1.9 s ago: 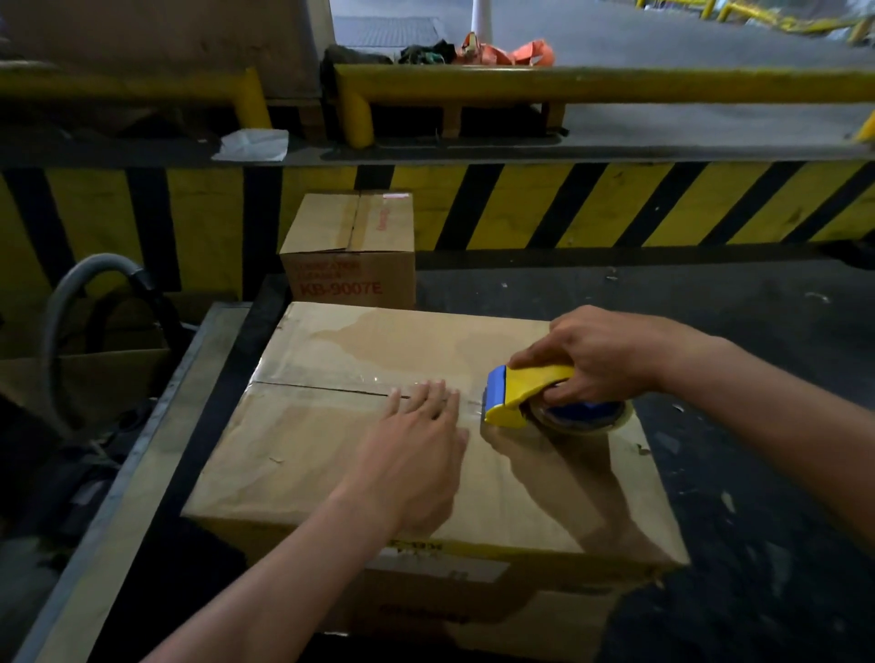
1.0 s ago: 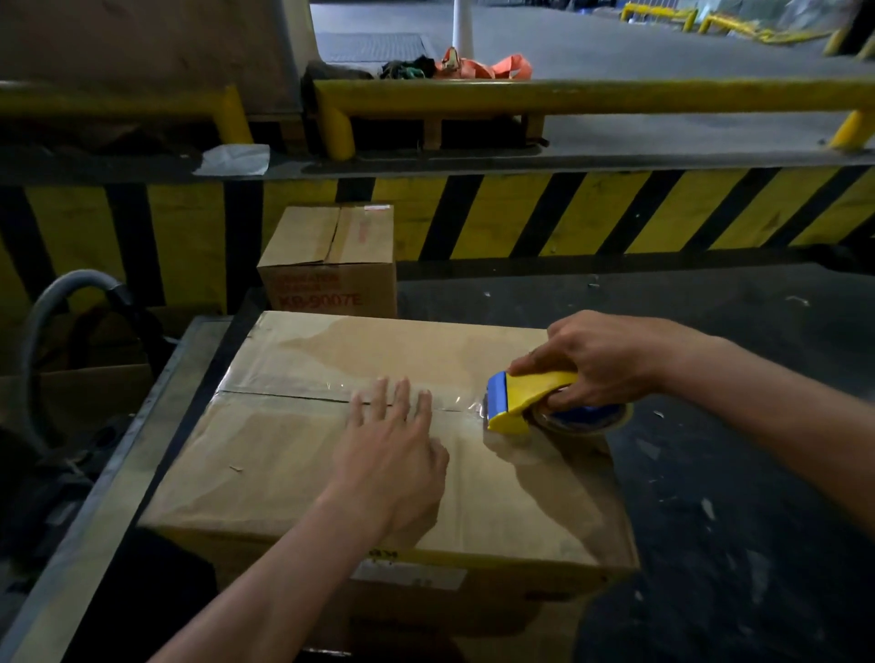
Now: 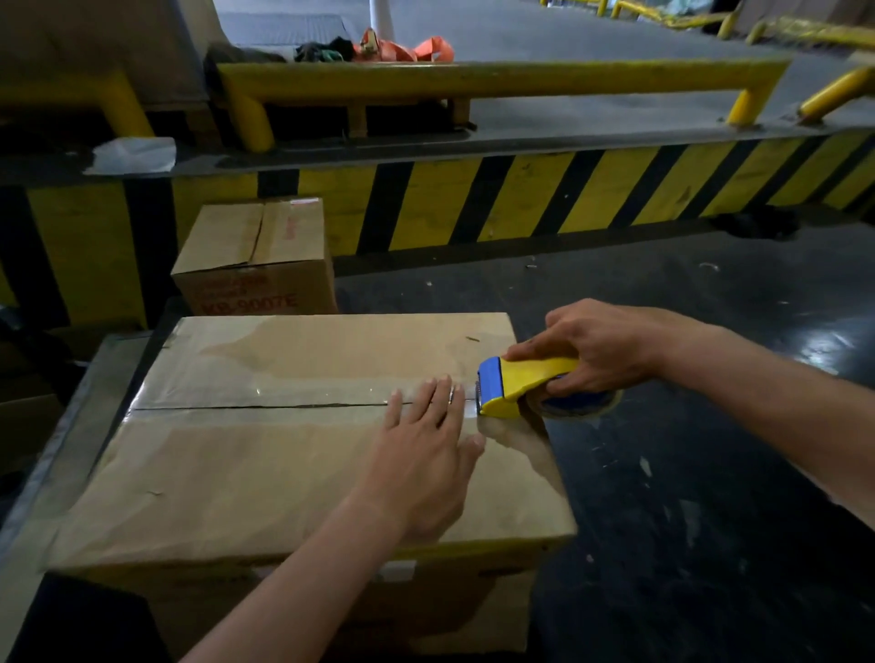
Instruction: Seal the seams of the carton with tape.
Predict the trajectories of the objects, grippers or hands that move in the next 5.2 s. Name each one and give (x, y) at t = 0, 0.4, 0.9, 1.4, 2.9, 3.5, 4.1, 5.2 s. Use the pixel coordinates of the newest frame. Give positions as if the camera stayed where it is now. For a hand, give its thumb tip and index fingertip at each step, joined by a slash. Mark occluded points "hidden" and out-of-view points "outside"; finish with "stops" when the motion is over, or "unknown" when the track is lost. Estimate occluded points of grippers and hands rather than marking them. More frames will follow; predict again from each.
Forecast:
yellow and blue tape dispenser: (536, 384) (587, 384) (595, 390) (596, 398) (631, 412) (550, 376) (450, 441) (438, 442)
large Glodway cardboard carton: (328, 444) (328, 444) (328, 444) (328, 444) (328, 444) (328, 444) (327, 456) (318, 537)
left hand: (483, 435)/(465, 383) (479, 431)/(461, 380) (522, 430)/(510, 381) (528, 430)/(512, 381) (520, 426)/(503, 375) (464, 393)/(459, 358) (388, 354)/(380, 305) (358, 441)/(368, 415)
right hand: (533, 384)/(490, 344) (588, 385)/(544, 341) (601, 390)/(558, 347) (599, 399)/(556, 358) (623, 418)/(585, 384) (532, 369)/(538, 313) (433, 435)/(458, 405) (427, 449)/(441, 401)

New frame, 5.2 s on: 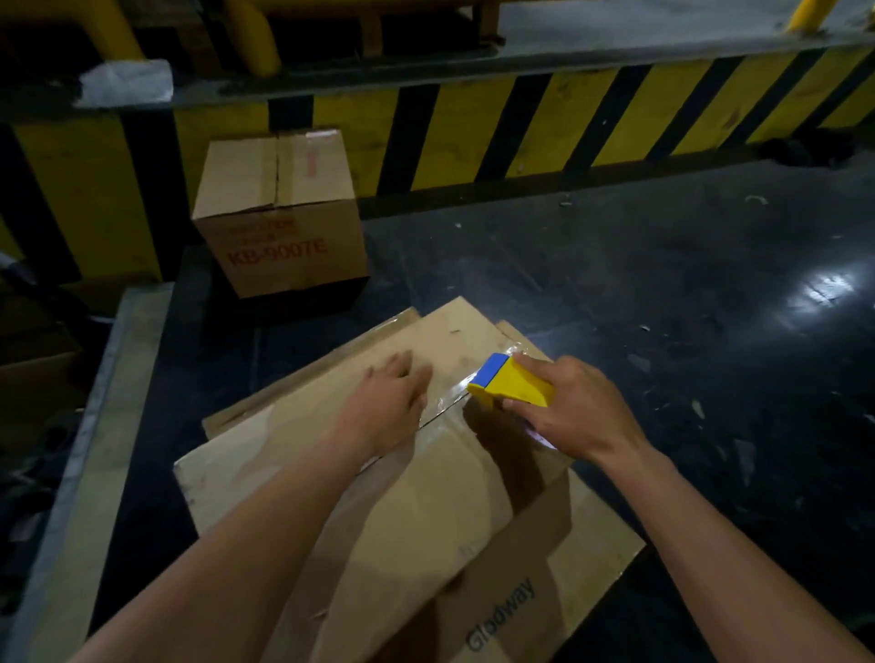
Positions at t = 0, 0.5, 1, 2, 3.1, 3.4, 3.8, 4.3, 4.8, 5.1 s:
yellow and blue tape dispenser: (515, 391) (521, 376) (501, 345) (528, 375) (506, 353) (509, 339) (501, 332) (482, 306) (494, 315) (506, 314)
large Glodway cardboard carton: (383, 485) (406, 469) stops
left hand: (422, 392)/(426, 364) (457, 388)/(459, 381) (460, 402)/(467, 390) (481, 390)/(475, 376) (463, 308)/(476, 327) (472, 303)/(482, 322) (457, 328)/(469, 320) (451, 287)/(462, 281) (450, 291)/(456, 286) (457, 289)/(462, 286)
right hand: (507, 398)/(514, 348) (517, 384)/(528, 335) (491, 335)/(499, 311) (515, 373)/(526, 335) (503, 369)/(514, 313) (513, 354)/(525, 296) (507, 350)/(516, 288) (477, 324)/(495, 270) (487, 325)/(503, 281) (497, 322)/(514, 281)

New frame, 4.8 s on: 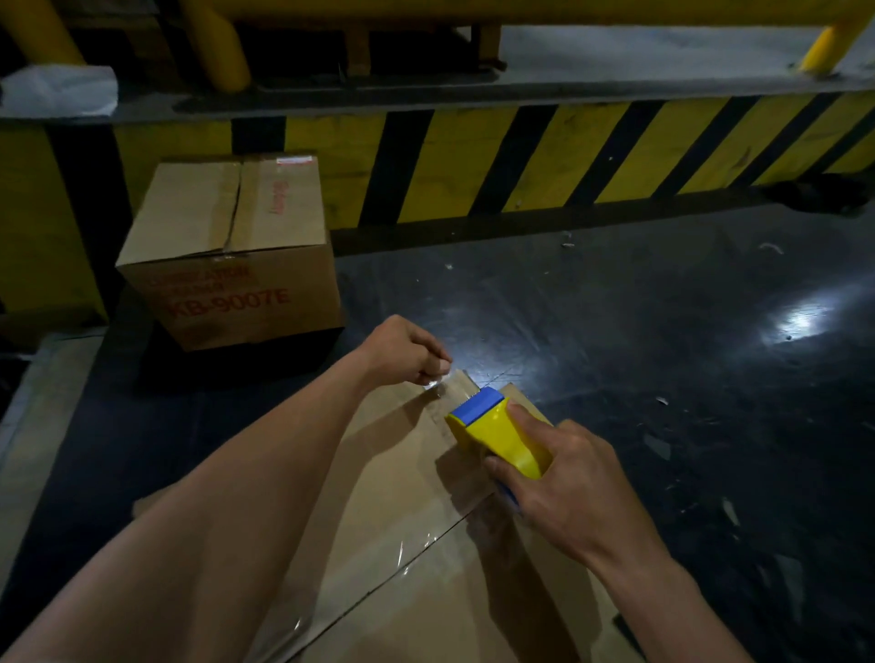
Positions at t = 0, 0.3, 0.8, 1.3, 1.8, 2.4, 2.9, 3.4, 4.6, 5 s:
yellow and blue tape dispenser: (496, 436) (512, 434) (508, 427) (505, 427) (506, 425) (503, 428) (537, 441) (532, 458) (559, 467) (602, 511)
left hand: (437, 372)/(445, 368) (446, 366)/(452, 364) (446, 367)/(450, 366) (446, 369)/(450, 373) (451, 374)/(442, 372) (461, 380)/(457, 376) (459, 377)/(454, 376) (477, 386)/(459, 391) (488, 424)/(489, 401) (488, 423)/(491, 404)
right hand: (487, 454)/(508, 385) (500, 448)/(523, 384) (498, 443)/(521, 379) (496, 440)/(517, 381) (496, 437)/(516, 382) (493, 440)/(511, 382) (533, 460)/(538, 391) (527, 465)/(528, 409) (553, 474)/(554, 413) (596, 525)/(597, 442)

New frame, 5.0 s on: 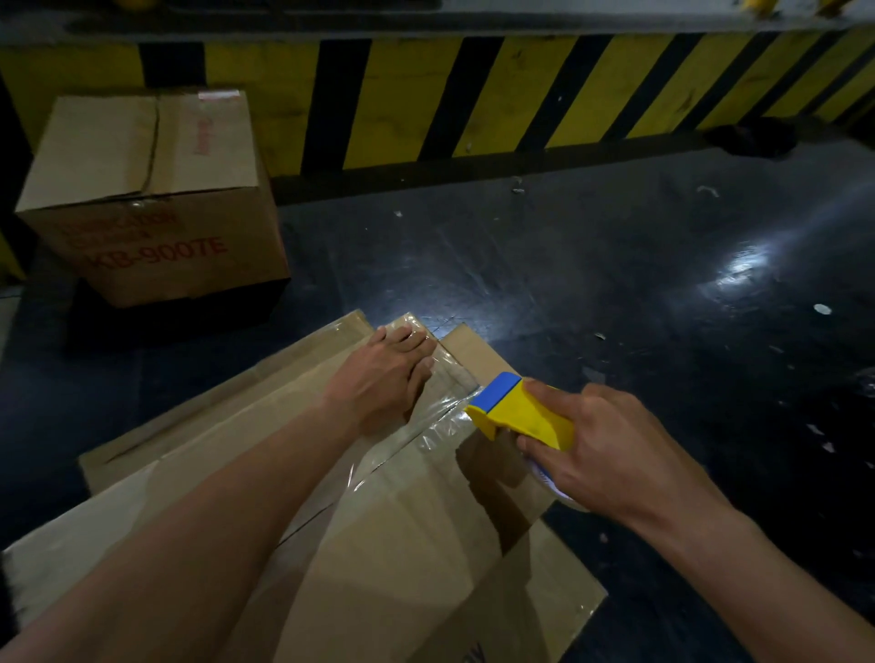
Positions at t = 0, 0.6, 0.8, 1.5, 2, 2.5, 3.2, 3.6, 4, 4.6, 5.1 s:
yellow and blue tape dispenser: (522, 420) (507, 428) (507, 428) (532, 451) (571, 487) (574, 500) (608, 537) (621, 545) (613, 564) (660, 562) (612, 548)
left hand: (428, 357)/(433, 341) (431, 376)/(432, 338) (463, 392)/(454, 349) (477, 416)/(471, 378) (475, 414)/(475, 372) (498, 418)/(475, 369) (516, 433)/(493, 387) (538, 467)/(530, 427) (546, 471)/(522, 431) (546, 466)/(528, 431) (559, 491)/(535, 433)
right hand: (515, 431)/(520, 361) (501, 439)/(508, 392) (498, 437)/(508, 385) (524, 461)/(530, 416) (564, 502)/(567, 437) (559, 514)/(575, 444) (600, 550)/(612, 479) (620, 564)/(627, 487) (606, 575)/(613, 508) (655, 575)/(651, 498) (609, 562)/(608, 516)

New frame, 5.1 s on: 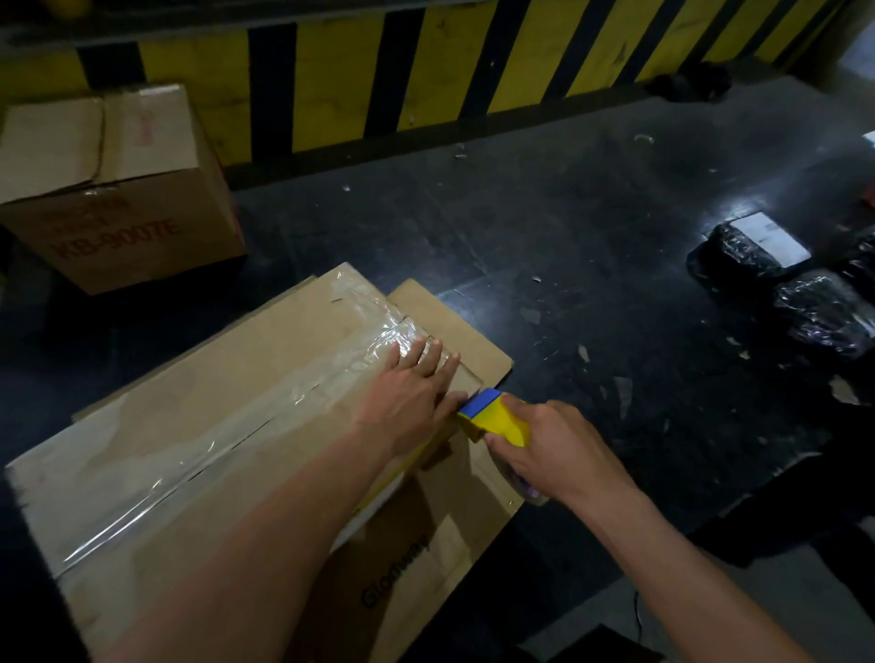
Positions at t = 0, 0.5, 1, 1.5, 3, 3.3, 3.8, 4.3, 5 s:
yellow and blue tape dispenser: (499, 422) (510, 439) (353, 420) (94, 499) outside outside outside outside outside
large Glodway cardboard carton: (280, 444) (280, 444) (289, 454) (302, 445) stops
left hand: (460, 387)/(452, 352) (453, 386)/(445, 342) (251, 444)/(249, 426) (67, 538)/(63, 494) (23, 438)/(19, 446) (36, 430)/(31, 436) (50, 431)/(46, 436) (44, 441)/(51, 443) (50, 451)/(62, 440)
right hand: (490, 430)/(501, 402) (495, 441)/(504, 426) (330, 431)/(338, 369) (42, 518)/(90, 436) outside outside outside/(9, 461) outside/(15, 464) outside/(12, 497)

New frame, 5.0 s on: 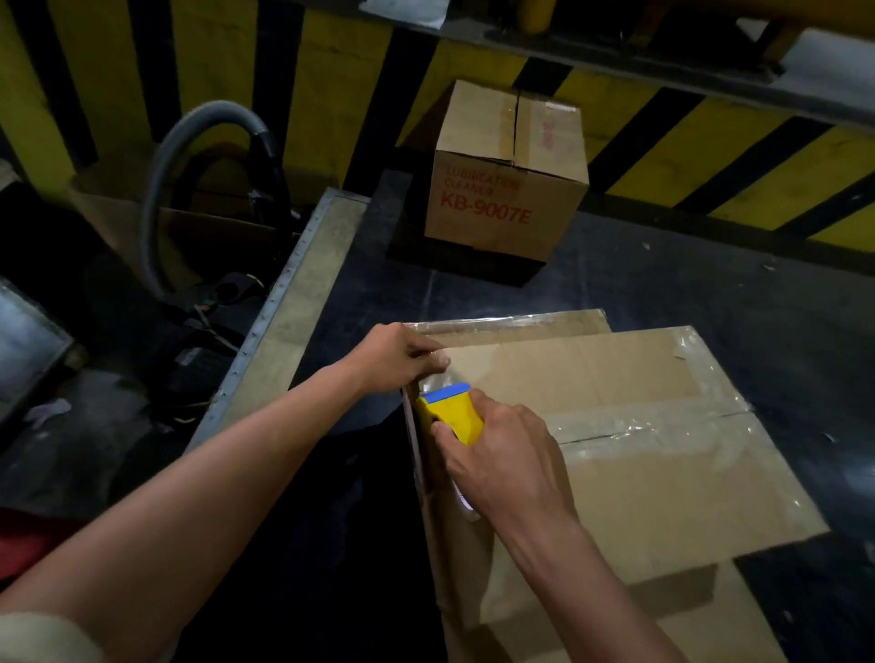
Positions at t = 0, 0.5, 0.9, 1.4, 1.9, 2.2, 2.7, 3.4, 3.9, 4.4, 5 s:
yellow and blue tape dispenser: (455, 418) (467, 443) (463, 448) (478, 489) (482, 534) (485, 540) (494, 566) (498, 607) (503, 634) (534, 647) (507, 650)
left hand: (445, 358)/(445, 352) (448, 359)/(446, 353) (448, 378)/(451, 339) (463, 402)/(464, 360) (465, 412)/(465, 372) (476, 429)/(463, 372) (487, 447)/(468, 371) (487, 482)/(468, 405) (499, 501)/(469, 404) (495, 476)/(469, 406) (488, 483)/(471, 407)
right hand: (441, 410)/(467, 390) (451, 440)/(487, 389) (450, 449)/(476, 448) (462, 488)/(491, 454) (479, 545)/(503, 538) (473, 545)/(501, 525) (488, 576)/(517, 558) (488, 616)/(512, 574) (490, 643)/(523, 558) (525, 646)/(552, 580) (489, 662)/(529, 577)

